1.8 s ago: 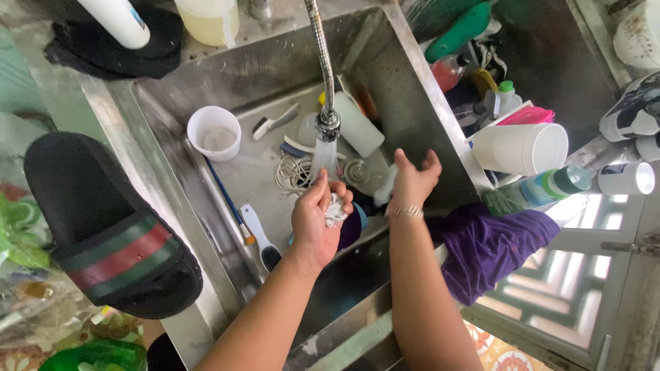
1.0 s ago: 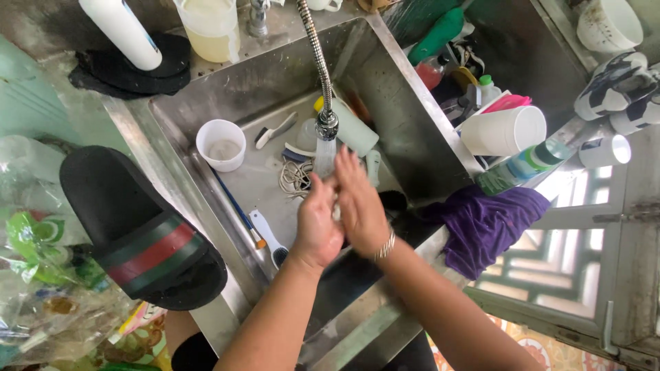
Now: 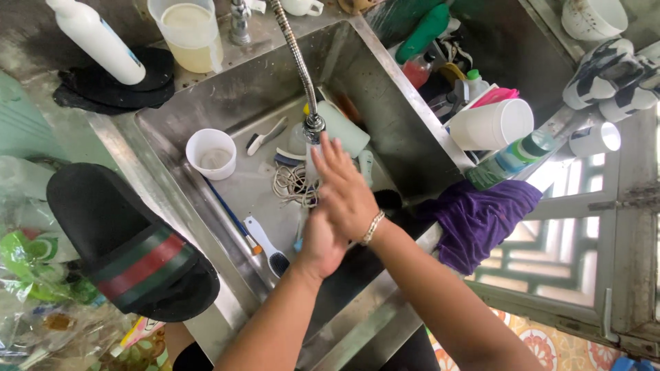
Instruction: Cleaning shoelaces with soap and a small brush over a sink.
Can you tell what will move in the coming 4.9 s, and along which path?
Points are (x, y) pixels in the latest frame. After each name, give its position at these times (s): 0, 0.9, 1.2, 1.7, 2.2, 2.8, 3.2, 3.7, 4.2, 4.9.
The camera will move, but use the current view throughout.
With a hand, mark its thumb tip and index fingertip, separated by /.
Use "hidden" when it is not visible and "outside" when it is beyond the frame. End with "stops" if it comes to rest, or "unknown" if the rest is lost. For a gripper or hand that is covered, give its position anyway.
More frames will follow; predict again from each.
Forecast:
white shoelace bundle: hidden hidden hidden hidden hidden (359, 198) (352, 181) (342, 157) (318, 166) (307, 170)
left hand: (326, 186)/(345, 163) (297, 182)/(342, 159) (298, 176)/(334, 156) (326, 195)/(347, 170) (324, 187)/(351, 171) (293, 178)/(339, 168) (287, 174)/(303, 171) (270, 147)/(307, 120) (268, 152)/(313, 123) (254, 152)/(303, 149)
right hand: (318, 199)/(316, 155) (308, 235)/(299, 193) (327, 224)/(321, 191) (315, 224)/(314, 179) (328, 203)/(330, 161) (360, 185)/(348, 167) (386, 131)/(375, 164) (405, 122)/(337, 101) (408, 127)/(374, 101) (390, 132)/(356, 116)

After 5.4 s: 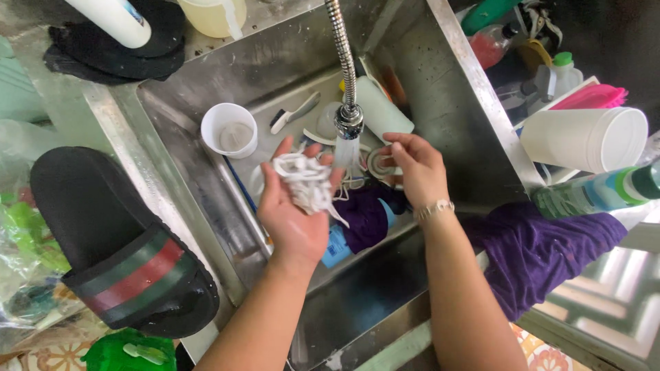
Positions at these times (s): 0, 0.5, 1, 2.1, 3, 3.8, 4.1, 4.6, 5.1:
white shoelace bundle: (306, 181) (308, 198) (297, 187) (286, 179) (315, 187) (324, 176) (321, 173) (336, 178) (346, 187)
white scrub brush with blue bristles: (318, 139) (318, 139) (280, 125) (312, 168) (345, 184) (351, 205) (354, 201) (348, 213) (414, 157)
left hand: (260, 165)/(289, 138) (269, 177)/(296, 183) (286, 178)/(287, 168) (253, 172)/(258, 162) (314, 183)/(331, 172) (312, 177)/(334, 171) (318, 181)/(338, 177) (310, 171)/(330, 157) (289, 164)/(336, 166)
right hand: (396, 145)/(385, 140) (341, 131)/(335, 127) (304, 144)/(302, 133) (329, 213)/(315, 176) (356, 236)/(355, 216) (358, 245)/(362, 213) (361, 238)/(366, 208) (351, 256)/(359, 225) (396, 183)/(413, 160)

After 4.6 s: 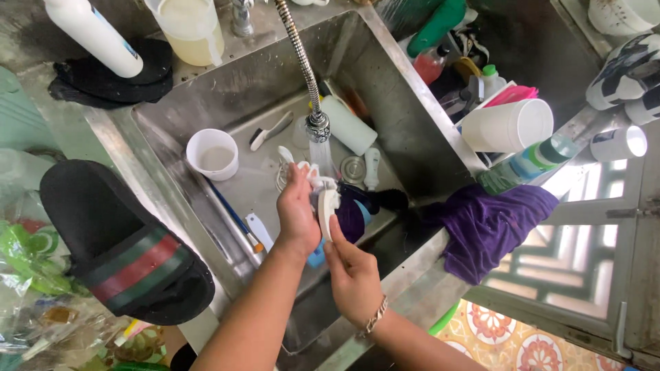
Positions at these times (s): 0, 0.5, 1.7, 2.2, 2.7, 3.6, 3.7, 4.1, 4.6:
white shoelace bundle: (312, 177) (320, 177) (338, 157) stops
beige shoelace bundle: (284, 177) hidden (283, 184) (298, 188) (364, 168) (295, 175) (283, 169) (353, 163) (375, 161)
white scrub brush with blue bristles: (327, 210) (381, 160) (367, 166) stops
left hand: (289, 172)/(306, 162) (270, 162)/(309, 161) (248, 180)/(244, 173) (284, 181)/(262, 162) (341, 196)/(336, 199) (290, 163)/(298, 179) (260, 152)/(279, 158) (313, 163)/(327, 175) (334, 190)/(315, 150)
right hand: (331, 241)/(335, 214) (367, 184)/(379, 163) (285, 204)/(272, 166) (301, 190)/(290, 178) (385, 156)/(379, 143) (297, 199)/(291, 183) (305, 191)/(297, 193) (391, 138)/(362, 137) (423, 123)/(401, 149)

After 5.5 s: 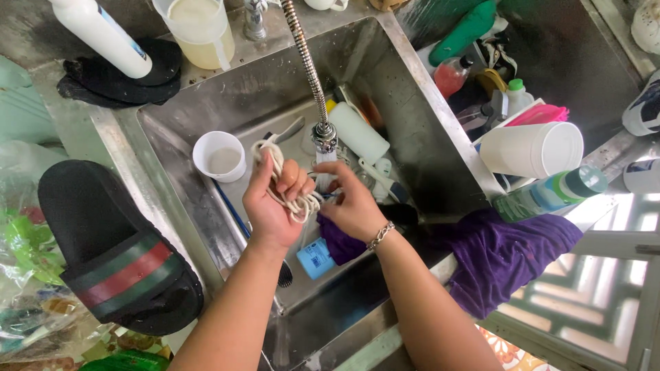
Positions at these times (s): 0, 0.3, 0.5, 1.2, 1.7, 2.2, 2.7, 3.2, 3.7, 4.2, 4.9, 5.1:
beige shoelace bundle: (288, 188) (267, 183) (289, 192) (313, 206) (308, 201) (350, 221) (364, 247) (362, 249) (360, 250) (345, 216) (326, 196) hidden
small white bottle with black cap: (383, 176) (383, 176) (383, 176) (382, 169) (392, 157) (434, 197) (450, 217) (454, 231) (455, 240) (459, 189) (392, 181) (392, 181)
left hand: (262, 153)/(273, 170) (238, 148)/(251, 137) (268, 150)/(265, 133) (281, 154)/(308, 181) (321, 174)/(313, 168) (366, 203)/(373, 194) (389, 238)/(394, 227) (385, 237)/(387, 225) (386, 246)/(389, 233) (371, 200)/(379, 198) (305, 164)/(319, 140) (337, 198)/(346, 170)
right hand: (321, 209)/(315, 170) (319, 208)/(317, 211) (339, 203)/(341, 202) (380, 177)/(389, 174) (379, 160)/(397, 162) (485, 170)/(458, 180) (512, 194)/(463, 219) (471, 212)/(457, 239) (440, 236)/(455, 249) (453, 164)/(461, 168) (350, 190)/(343, 166) (350, 175)/(353, 149)

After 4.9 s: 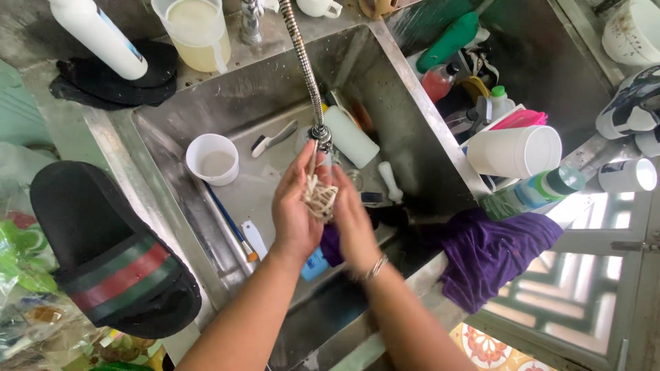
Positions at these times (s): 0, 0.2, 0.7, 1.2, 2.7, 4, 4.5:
beige shoelace bundle: (320, 197) hidden hidden hidden hidden hidden (258, 201)
small white plastic cup: (212, 159) (212, 159) (212, 159) (212, 159) (212, 159) (214, 166) (206, 137)
left hand: (300, 165)/(313, 142) (331, 198)/(340, 171) (327, 212)/(355, 194) (304, 206)/(351, 192) (308, 213)/(358, 196) (226, 208)/(252, 231) (225, 201)/(240, 190)
right hand: (343, 191)/(335, 168) (343, 176)/(346, 151) (330, 224)/(333, 180) (316, 267)/(306, 228) (296, 260)/(298, 201) (238, 166)/(238, 172) (265, 156)/(253, 119)

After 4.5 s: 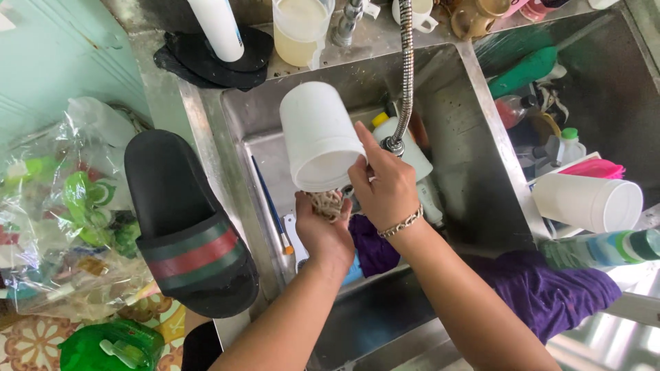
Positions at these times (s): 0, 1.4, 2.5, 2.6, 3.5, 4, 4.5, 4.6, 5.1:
beige shoelace bundle: (327, 202) hidden (357, 198) (356, 196) (329, 195) (343, 177) (350, 178) (345, 182) (355, 181)
white scrub brush with blue bristles: (415, 213) (415, 213) (415, 213) (415, 213) (415, 213) (381, 203) (365, 218) (382, 191) (369, 227)
small white plastic cup: (321, 136) (286, 168) stops
left hand: (296, 195)/(312, 187) (323, 185)/(335, 185) (375, 207)/(360, 191) (368, 195)/(367, 181) (292, 198)/(322, 173) (341, 172)/(335, 161) (343, 173)/(345, 172) (348, 180)/(355, 179) (343, 174)/(353, 176)
right hand: (358, 162)/(358, 125) (320, 171)/(312, 173) (389, 200)/(400, 193) (372, 205)/(377, 186) (362, 196)/(349, 187) (393, 233)/(398, 211) (366, 243)/(369, 212) (373, 230)/(378, 202) (367, 249)/(374, 220)

